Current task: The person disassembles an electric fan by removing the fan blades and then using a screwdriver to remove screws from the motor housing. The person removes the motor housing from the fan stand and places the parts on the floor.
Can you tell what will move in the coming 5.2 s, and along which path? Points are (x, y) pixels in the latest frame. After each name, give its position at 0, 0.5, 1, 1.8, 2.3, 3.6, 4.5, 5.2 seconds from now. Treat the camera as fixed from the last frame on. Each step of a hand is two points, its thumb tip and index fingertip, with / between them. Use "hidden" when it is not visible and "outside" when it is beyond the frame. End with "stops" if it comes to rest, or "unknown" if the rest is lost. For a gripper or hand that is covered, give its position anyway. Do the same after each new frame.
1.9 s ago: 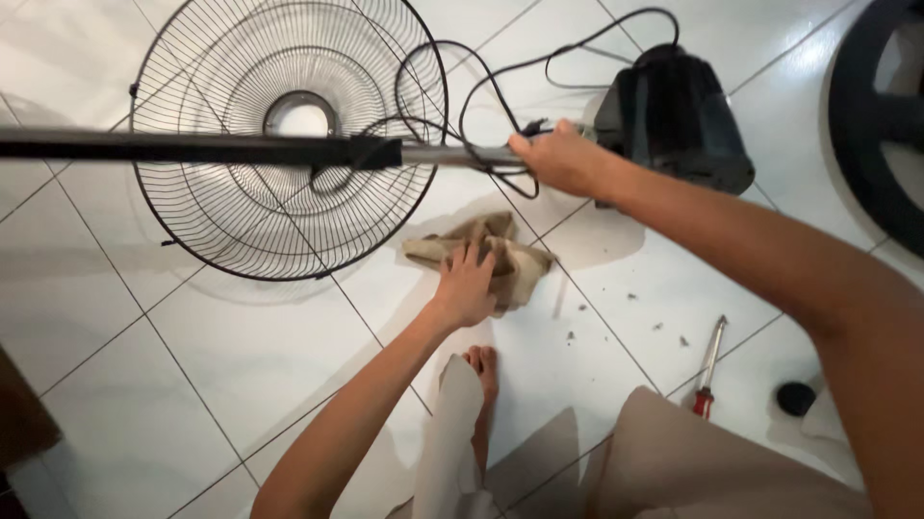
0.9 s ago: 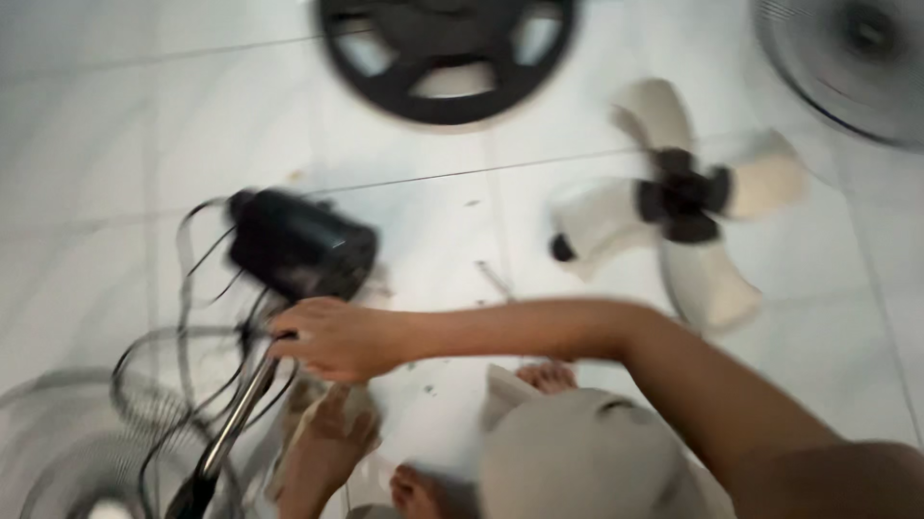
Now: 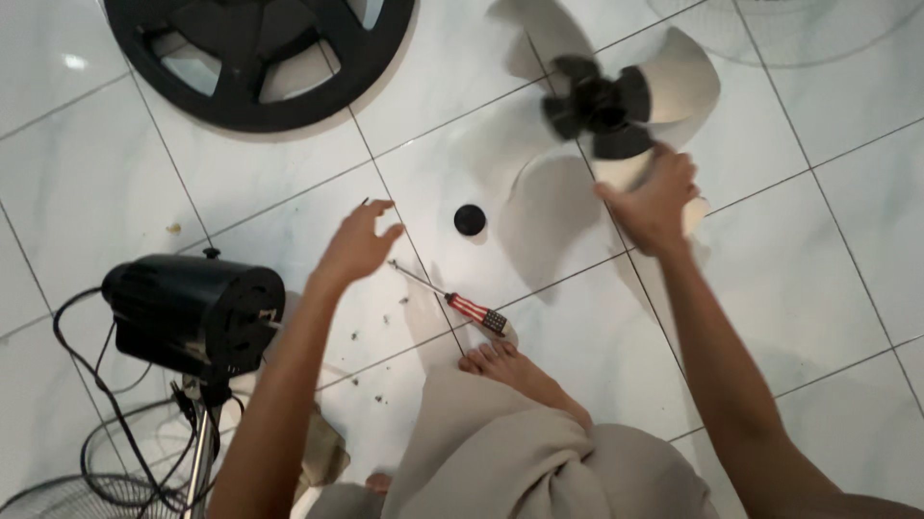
four-blade fan propeller: (598, 107) (723, 91) (685, 160) (646, 181) stops
red-handled screwdriver: (453, 300) (453, 300) (453, 300) (438, 308) (458, 321) (473, 296) (462, 309) (464, 301)
left hand: (400, 226)/(388, 203) (371, 254)/(381, 241) (368, 257)/(373, 247) (398, 311)/(405, 298) (391, 309)/(414, 311) (439, 367)/(419, 339) (410, 401)/(373, 378) (409, 354)/(387, 321)
right hand: (596, 195)/(658, 148) (685, 197)/(750, 160) (645, 231)/(720, 211) (462, 322)/(463, 306) (484, 332)/(482, 328) (485, 310)/(496, 301) (477, 316)/(491, 310) (477, 307)/(490, 303)

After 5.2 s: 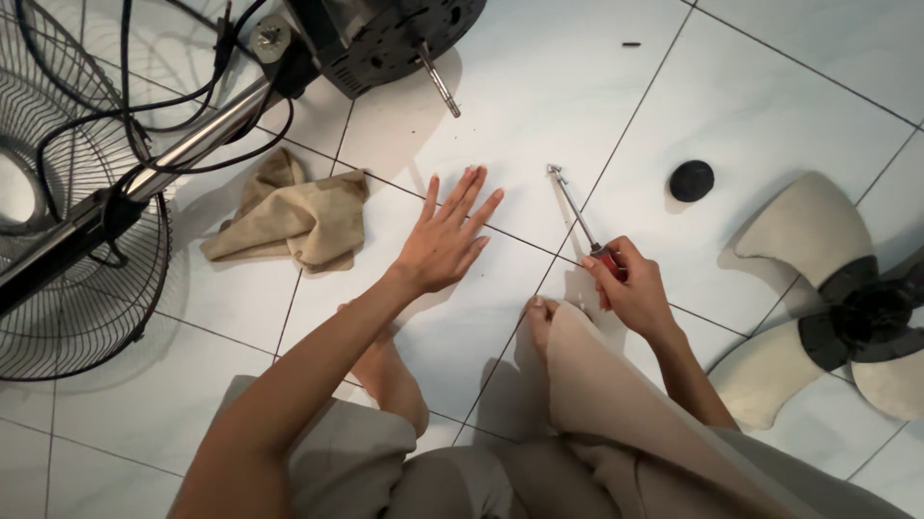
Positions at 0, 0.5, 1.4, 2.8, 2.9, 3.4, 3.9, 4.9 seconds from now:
red-handled screwdriver: (596, 249) (585, 259) (593, 254) (623, 262) (616, 264) (608, 266) (607, 267) (629, 252)
small metal screw: hidden hidden (550, 176) (552, 186) (545, 176) (547, 183) (546, 189) (555, 194)
left hand: (485, 238)/(499, 189) (538, 192)/(527, 176) (536, 209)/(560, 175) (546, 193)/(544, 188) (539, 180)/(547, 180) (540, 187)/(550, 170) (538, 189)/(533, 144) (527, 209)/(524, 202)
right hand: (588, 260)/(599, 266) (578, 271)/(590, 271) (587, 264)/(593, 272) (620, 274)/(620, 285) (614, 273)/(614, 282) (601, 279)/(607, 284) (599, 280)/(610, 285) (617, 264)/(632, 271)

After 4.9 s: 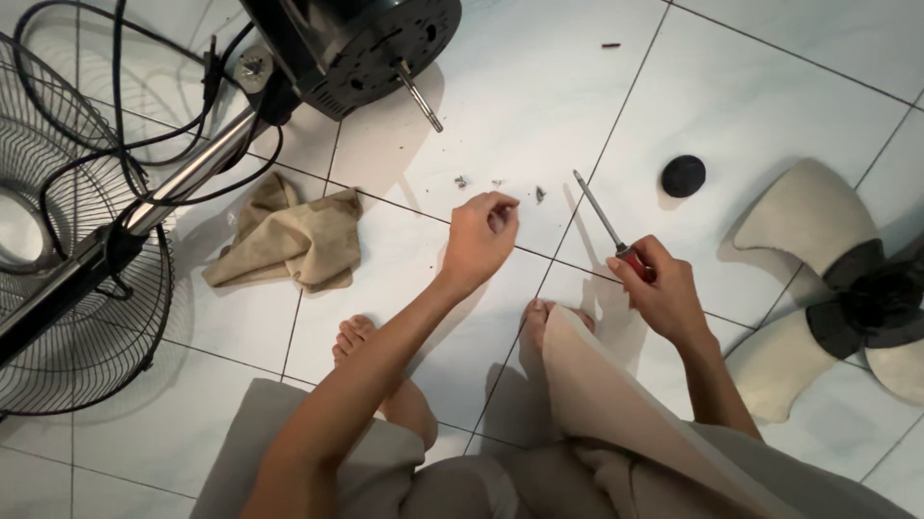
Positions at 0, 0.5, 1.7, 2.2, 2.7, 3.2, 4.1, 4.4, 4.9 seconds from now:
red-handled screwdriver: (622, 249) (621, 257) (566, 248) (515, 244) (406, 190) (398, 183) (396, 184) (395, 186) (396, 175)
small metal screw: (545, 196) (550, 198) (491, 165) (427, 174) (305, 86) (309, 74) (307, 72) (309, 72) hidden
left hand: (517, 213)/(514, 205) (553, 204)/(543, 204) (477, 169)/(472, 157) (408, 176)/(408, 165) (308, 108)/(311, 96) (310, 92)/(312, 88) (304, 92)/(309, 87) (303, 90)/(308, 87) (308, 82)/(312, 76)
right hand: (611, 262)/(627, 268) (609, 268)/(627, 273) (560, 266)/(574, 262) (507, 260)/(520, 254) (396, 207)/(415, 210) (390, 197)/(409, 207) (387, 198)/(406, 209) (386, 197)/(403, 210) (391, 189)/(407, 202)

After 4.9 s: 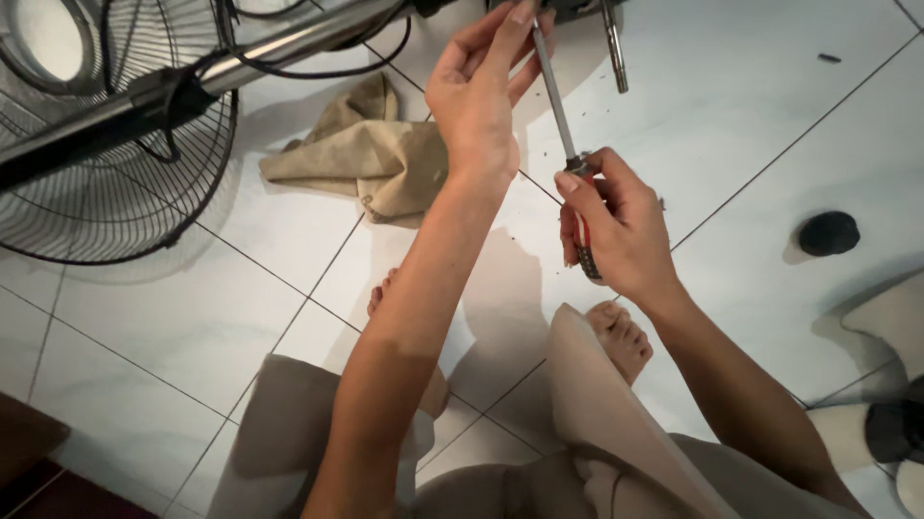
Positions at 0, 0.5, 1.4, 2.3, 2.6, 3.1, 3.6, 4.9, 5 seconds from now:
black fan motor housing on pole: (577, 6) (577, 6) (577, 6) (577, 6) outside outside stops
red-handled screwdriver: (573, 163) (568, 164) (576, 163) (713, 148) outside outside outside outside outside
left hand: (516, 19)/(511, 13) (511, 17)/(510, 12) (489, 18)/(484, 12) (493, 19)/(488, 21) outside outside outside outside outside
right hand: (565, 177)/(567, 195) (561, 175)/(565, 195) (567, 172)/(570, 197) (634, 157)/(668, 164) outside outside outside outside outside

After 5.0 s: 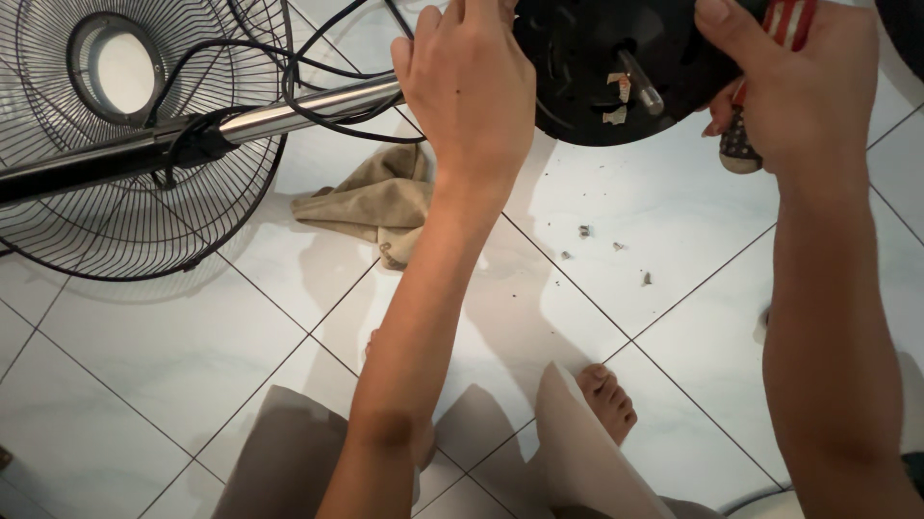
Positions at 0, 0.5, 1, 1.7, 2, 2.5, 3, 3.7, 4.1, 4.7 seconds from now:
black fan motor housing on pole: (606, 58) (614, 50) outside outside outside outside outside outside outside outside
red-handled screwdriver: (780, 36) (782, 34) outside outside (663, 134) (619, 127) (609, 133) (616, 146) (616, 159) (610, 154)
left hand: (497, 2)/(498, 5) outside outside outside outside outside outside outside outside outside
right hand: (707, 3)/(725, 27) (699, 8)/(718, 69) (726, 5)/(762, 77) (886, 54)/(910, 121) (626, 158)/(677, 210) (586, 142)/(612, 205) (588, 161)/(625, 202) (598, 176)/(629, 214) (600, 182)/(627, 230) (593, 179)/(618, 231)

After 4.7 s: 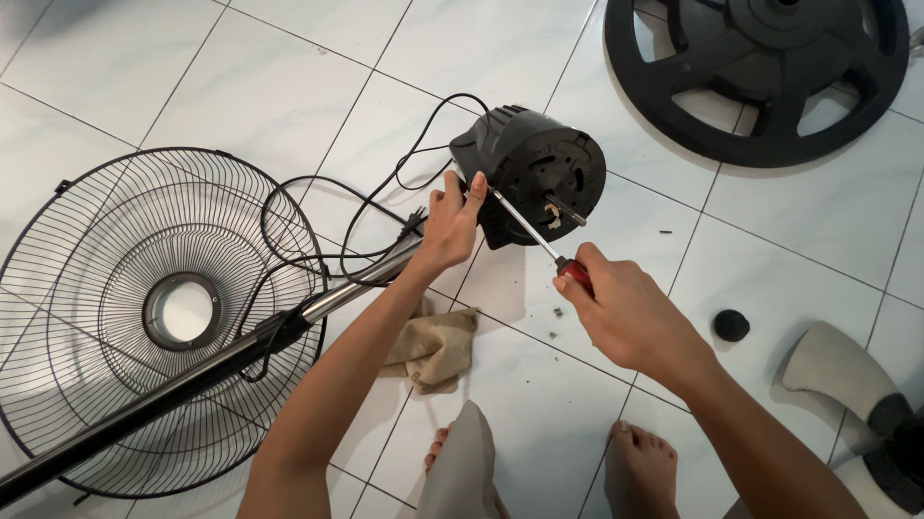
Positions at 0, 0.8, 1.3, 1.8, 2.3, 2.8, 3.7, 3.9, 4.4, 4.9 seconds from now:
black fan motor housing on pole: (530, 174) (528, 173) (532, 174) (523, 169) (522, 172) (523, 162) (522, 152) stops
red-handled screwdriver: (562, 262) (557, 262) (565, 267) (565, 296) (559, 304) (552, 302) (538, 308) (534, 306) (564, 283) (553, 283)
small metal screw: (497, 193) (492, 194) (501, 202) (512, 229) (510, 233) (509, 229) (508, 226) (509, 222) stops
left hand: (481, 178)/(465, 194) (484, 183)/(463, 192) (482, 188)/(468, 199) (500, 211)/(462, 191) (493, 216)/(467, 196) (494, 213)/(471, 200) (502, 258)/(504, 271) (529, 253)/(535, 259) (520, 251)/(511, 248) (529, 252)/(530, 253)
right hand: (561, 276)/(584, 296) (557, 279)/(581, 289) (562, 276)/(578, 294) (558, 309)/(570, 310) (554, 316)/(567, 312) (555, 298)/(539, 315) (546, 297)/(528, 315) (542, 298)/(534, 312) (588, 295)/(581, 306) (567, 304)/(574, 305)

